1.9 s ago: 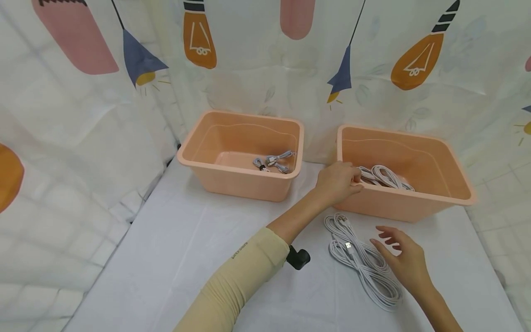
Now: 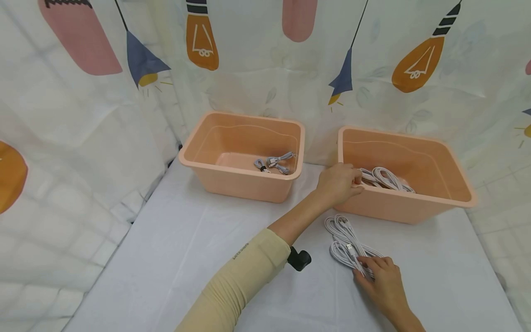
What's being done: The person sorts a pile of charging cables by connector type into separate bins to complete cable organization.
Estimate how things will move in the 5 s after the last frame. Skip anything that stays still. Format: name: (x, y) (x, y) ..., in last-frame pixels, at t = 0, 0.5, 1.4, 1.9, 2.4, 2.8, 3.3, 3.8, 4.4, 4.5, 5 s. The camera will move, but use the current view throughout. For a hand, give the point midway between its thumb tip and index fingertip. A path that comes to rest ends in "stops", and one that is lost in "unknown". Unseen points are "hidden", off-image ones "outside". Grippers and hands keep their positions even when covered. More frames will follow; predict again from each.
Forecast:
coiled white charging cable: (363, 269) (366, 264) (383, 255) (398, 247) (416, 232) (422, 214) (424, 189) (425, 173) (426, 160) (425, 158) (422, 149)
right hand: (351, 270) (355, 267) (375, 255) (388, 245) (406, 227) (413, 210) (415, 185) (415, 166) (415, 151) (414, 150) (412, 142)

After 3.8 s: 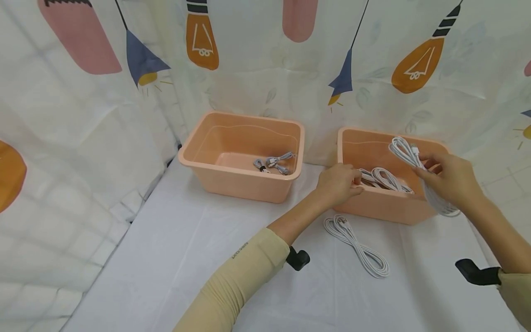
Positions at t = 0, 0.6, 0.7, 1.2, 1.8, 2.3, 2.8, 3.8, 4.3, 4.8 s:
coiled white charging cable: (424, 173) (425, 161) (425, 159) (422, 150) (386, 179) stops
right hand: (414, 166) (414, 152) (414, 151) (411, 142) (408, 143) (406, 157) (403, 176) (370, 219) (355, 234) (348, 243)

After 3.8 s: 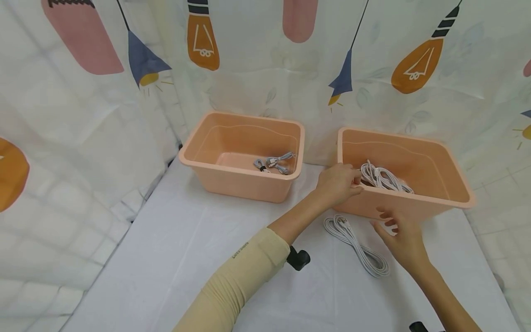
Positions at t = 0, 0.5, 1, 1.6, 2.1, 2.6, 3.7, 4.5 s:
coiled white charging cable: (356, 244) (356, 244) (356, 242) (360, 244) (370, 246) (378, 248) (410, 208) (411, 159)
right hand: (369, 218) (355, 233) (348, 243) (352, 246) (363, 250) (372, 254) (411, 217) (413, 165)

